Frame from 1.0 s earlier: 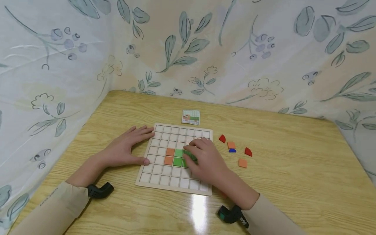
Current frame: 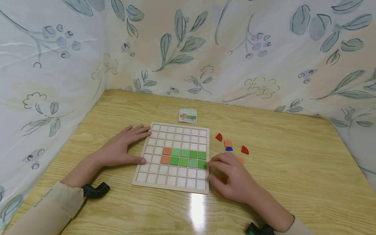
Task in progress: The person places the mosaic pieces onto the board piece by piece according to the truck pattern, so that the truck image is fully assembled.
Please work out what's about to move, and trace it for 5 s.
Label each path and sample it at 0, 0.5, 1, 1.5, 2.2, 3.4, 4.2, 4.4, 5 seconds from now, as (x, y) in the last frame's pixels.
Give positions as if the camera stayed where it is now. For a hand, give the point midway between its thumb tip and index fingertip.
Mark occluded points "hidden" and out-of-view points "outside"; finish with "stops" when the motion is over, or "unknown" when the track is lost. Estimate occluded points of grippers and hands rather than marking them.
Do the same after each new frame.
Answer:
orange square mosaic tile: hidden (221, 190) (220, 191) (219, 187) (218, 184) (211, 170) (193, 155) (190, 152) (177, 147)
right hand: (208, 173) (217, 189) (221, 192) (220, 190) (217, 187) (210, 172) (192, 156) (189, 154) (176, 148)

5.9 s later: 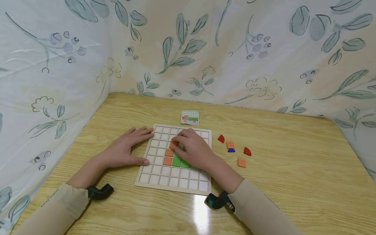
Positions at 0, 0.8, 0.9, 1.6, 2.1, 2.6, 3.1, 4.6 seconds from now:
right hand: (172, 146) (170, 146) (170, 146) (177, 144) (186, 145) (202, 146) (221, 147) (246, 153)

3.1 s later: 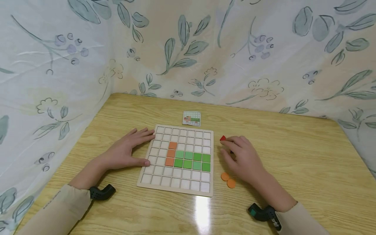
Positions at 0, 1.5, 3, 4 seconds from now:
red quarter-circle mosaic tile: hidden (248, 152) (246, 148) (232, 146)
right hand: (223, 148) (248, 154) (250, 150) (236, 148)

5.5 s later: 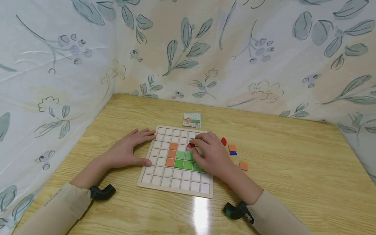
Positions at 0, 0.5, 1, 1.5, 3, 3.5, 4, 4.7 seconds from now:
red quarter-circle mosaic tile: (191, 146) (176, 148) (165, 149) (164, 146) stops
right hand: (193, 146) (178, 148) (166, 150) (165, 147) (166, 145) (165, 144) (169, 145) (183, 148)

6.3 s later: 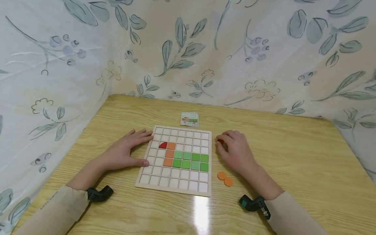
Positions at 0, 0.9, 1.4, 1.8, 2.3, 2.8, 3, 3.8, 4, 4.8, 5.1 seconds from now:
red quarter-circle mosaic tile: (221, 140) (221, 142) (220, 141) (218, 142) (214, 142) (201, 145) (196, 147) (174, 150) (167, 150) (152, 151) (152, 152)
right hand: (218, 142) (219, 144) (221, 144) (220, 143) (215, 144) (202, 148) (197, 148) (174, 151) (167, 151) (152, 152) (151, 154)

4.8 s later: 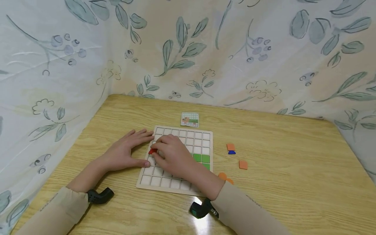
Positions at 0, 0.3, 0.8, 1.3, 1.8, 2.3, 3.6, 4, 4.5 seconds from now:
right hand: (152, 153) (151, 155) (152, 155) (153, 155) (154, 154) (160, 154) (198, 151) (209, 152) (226, 153)

